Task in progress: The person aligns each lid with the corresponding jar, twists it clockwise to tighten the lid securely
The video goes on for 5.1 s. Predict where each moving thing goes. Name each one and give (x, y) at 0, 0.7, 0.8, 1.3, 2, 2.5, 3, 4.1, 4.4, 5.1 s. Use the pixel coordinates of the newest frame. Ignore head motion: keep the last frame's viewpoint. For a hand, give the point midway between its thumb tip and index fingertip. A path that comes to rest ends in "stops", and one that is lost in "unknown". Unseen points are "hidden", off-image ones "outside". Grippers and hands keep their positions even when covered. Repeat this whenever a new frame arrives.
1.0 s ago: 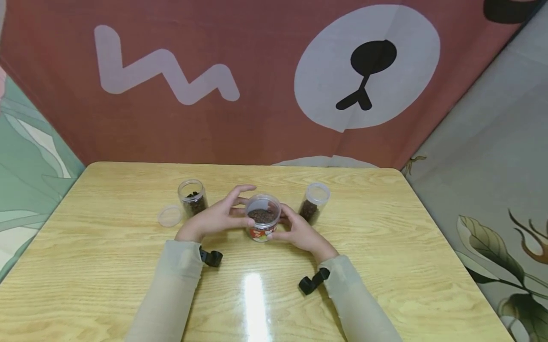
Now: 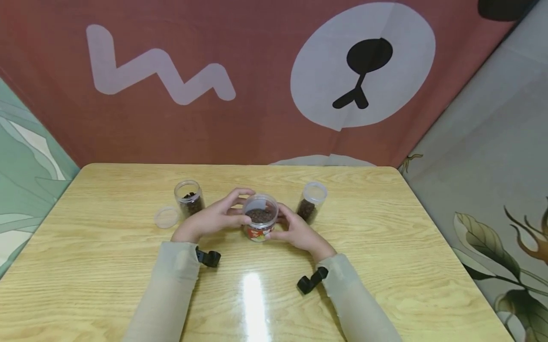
wide clear jar with red label: (260, 223) (260, 224) (260, 224) (260, 224) (261, 224) (260, 223) (260, 223) (262, 217) (262, 214) (263, 212)
wide clear lid: (260, 208) (261, 208) (261, 208) (260, 208) (261, 208) (260, 208) (261, 208) (262, 201) (262, 199) (263, 197)
right hand: (267, 219) (267, 219) (267, 219) (267, 219) (267, 219) (267, 220) (267, 220) (269, 212) (271, 210) (272, 208)

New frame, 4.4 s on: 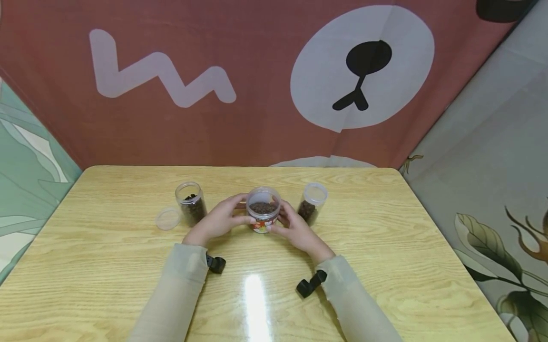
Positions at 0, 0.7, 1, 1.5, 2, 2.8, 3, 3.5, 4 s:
left hand: (258, 208) (259, 205) (258, 205) (256, 203) (254, 196) (213, 177) (195, 174) (164, 182) (173, 201)
right hand: (272, 211) (272, 209) (272, 209) (273, 209) (277, 205) (267, 206) (261, 208) (240, 206) (214, 212)

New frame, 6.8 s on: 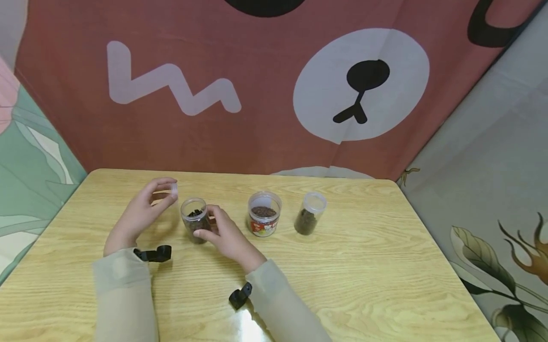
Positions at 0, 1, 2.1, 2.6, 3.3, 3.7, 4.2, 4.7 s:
small translucent lid: (173, 191) (168, 190) (181, 200) (188, 202) stops
left hand: (177, 188) (163, 191) (178, 204) (183, 207) (187, 211) (187, 209) stops

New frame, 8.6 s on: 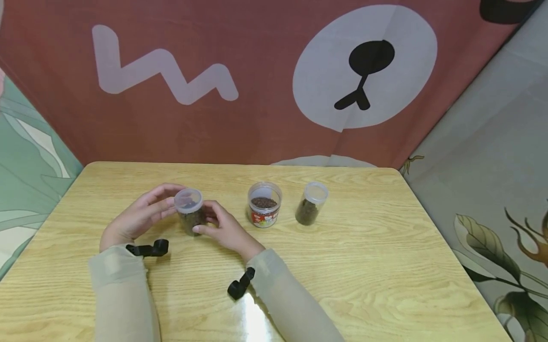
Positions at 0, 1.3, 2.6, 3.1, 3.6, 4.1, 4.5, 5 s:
narrow clear jar with dark contents: (192, 215) (191, 214) (192, 214) (192, 214) (192, 214) (192, 213) (196, 211) (203, 207)
small translucent lid: (188, 199) (187, 199) (187, 199) (187, 199) (188, 199) (188, 198) (192, 196) (200, 192)
left hand: (182, 196) (184, 200) (186, 199) (186, 199) (186, 199) (186, 199) (191, 196) (198, 192)
right hand: (197, 216) (196, 216) (196, 216) (196, 215) (196, 215) (196, 216) (200, 214) (207, 210)

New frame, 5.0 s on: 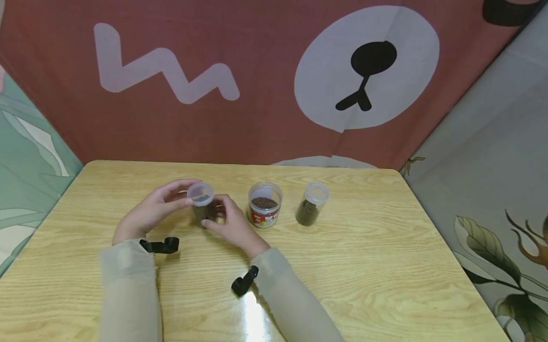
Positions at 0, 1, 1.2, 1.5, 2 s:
narrow clear jar with dark contents: (204, 207) (215, 204) stops
small translucent lid: (200, 192) (212, 189) stops
left hand: (199, 192) (210, 190) stops
right hand: (207, 210) (217, 207) (217, 207) (217, 205) (220, 201)

